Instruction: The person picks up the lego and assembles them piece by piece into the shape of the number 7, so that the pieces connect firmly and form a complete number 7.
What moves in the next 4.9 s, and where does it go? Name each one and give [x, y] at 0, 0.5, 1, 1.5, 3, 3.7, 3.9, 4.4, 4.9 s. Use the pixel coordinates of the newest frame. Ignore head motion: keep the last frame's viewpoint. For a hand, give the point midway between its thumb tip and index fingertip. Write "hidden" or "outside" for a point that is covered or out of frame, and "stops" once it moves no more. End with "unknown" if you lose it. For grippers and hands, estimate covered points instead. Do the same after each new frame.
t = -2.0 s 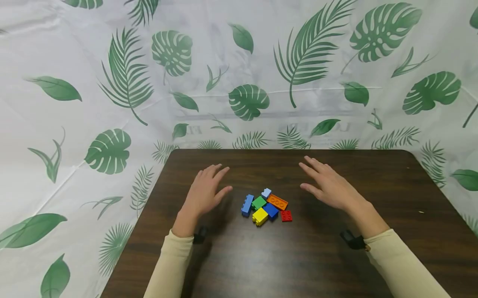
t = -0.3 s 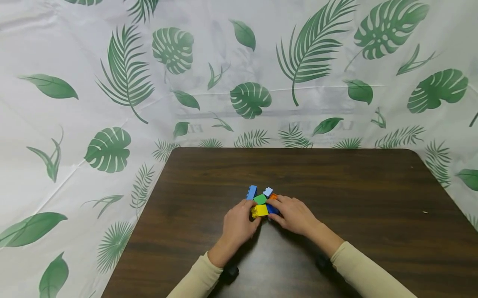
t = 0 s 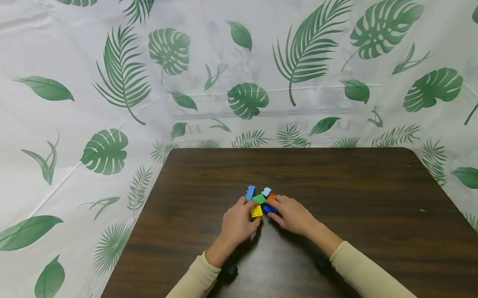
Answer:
yellow square brick: [257, 211] [260, 217] [261, 216] [261, 220] hidden hidden hidden hidden [265, 223]
right hand: [268, 210] [271, 204] [272, 199] [263, 209] [263, 211] [263, 212] [263, 212] [266, 210] [262, 201]

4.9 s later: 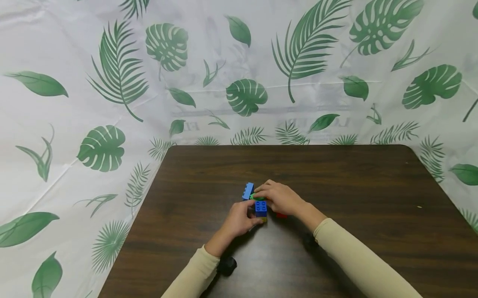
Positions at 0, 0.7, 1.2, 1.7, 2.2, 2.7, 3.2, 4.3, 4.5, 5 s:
green square brick: [255, 197] [261, 189] [261, 186] [263, 196] [260, 201] stops
long flat orange brick: [275, 195] [275, 195] [275, 195] [275, 195] hidden hidden hidden [277, 196] [279, 198] [277, 183]
left hand: [265, 214] [266, 206] [266, 208] [266, 209] [265, 209] [266, 209] [265, 201] stops
right hand: [261, 199] [262, 189] [265, 186] [265, 196] [263, 203] [263, 203] [264, 203] [282, 200] [285, 198] [284, 188]

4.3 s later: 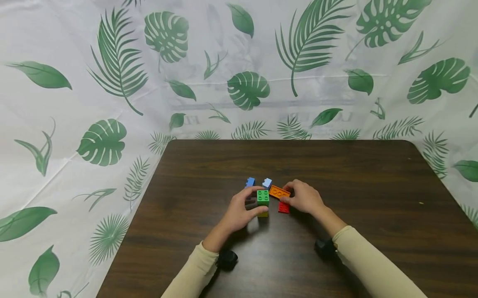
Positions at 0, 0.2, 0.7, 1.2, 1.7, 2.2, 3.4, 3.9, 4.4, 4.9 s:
long flat orange brick: [279, 193] [282, 195] [280, 181] [272, 176] [259, 184] [256, 193] stops
flat red square brick: [284, 208] [284, 208] [284, 208] [284, 208] [284, 208] [284, 208] [284, 208] [284, 208] [285, 209] [275, 228]
left hand: [268, 198] [268, 197] [269, 198] [269, 199] [269, 198] [268, 200] [268, 200] [269, 201] [262, 199] [256, 218]
right hand: [284, 195] [286, 194] [286, 184] [280, 182] [269, 190] [265, 198] [265, 199] [275, 190] [284, 213] [277, 232]

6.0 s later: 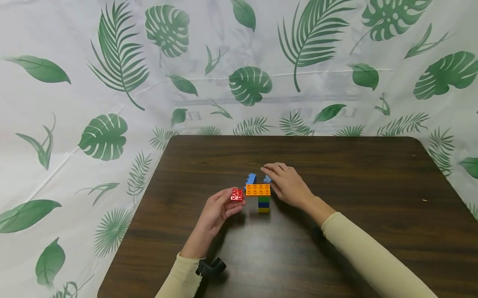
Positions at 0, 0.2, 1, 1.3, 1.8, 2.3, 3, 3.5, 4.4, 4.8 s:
long sky-blue brick: [251, 179] [251, 179] [254, 182] [255, 183] [263, 169] [250, 176] [245, 186] stops
right hand: [267, 178] [263, 181] [259, 186] [262, 187] [266, 172] [253, 180] [247, 190] [248, 181] stops

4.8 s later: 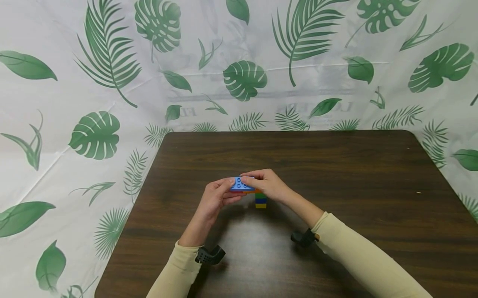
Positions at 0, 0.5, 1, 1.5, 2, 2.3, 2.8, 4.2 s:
small pale blue brick: hidden hidden hidden hidden [267, 173] [268, 177] [273, 178] [262, 182]
left hand: [239, 180] [242, 181] [247, 187] [246, 187] [247, 185] stops
right hand: [244, 179] [245, 176] [246, 175] [247, 176] [267, 173] [268, 179] [274, 176] [266, 186]

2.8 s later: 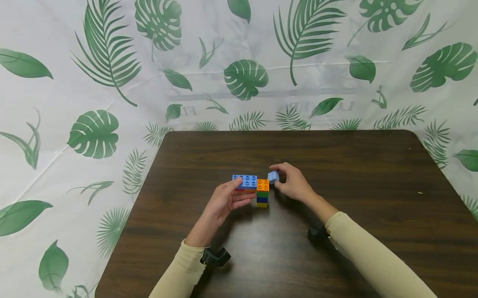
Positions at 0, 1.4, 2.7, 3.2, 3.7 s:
yellow square brick: [262, 205] [262, 205] [262, 205] [280, 209] [283, 213]
dark blue square brick: [262, 200] [262, 200] [262, 200] [278, 198] [282, 198]
green square brick: [262, 195] [262, 195] [262, 195] [277, 188] [280, 185]
long flat orange brick: [262, 185] [259, 189] [257, 189] [269, 181] [274, 177]
long sky-blue brick: [244, 181] [244, 182] [245, 181] [258, 174] [263, 173]
small pale blue brick: [273, 177] [263, 182] [263, 180] [275, 172] [279, 171]
right hand: [274, 175] [266, 186] [267, 185] [280, 172] [288, 172]

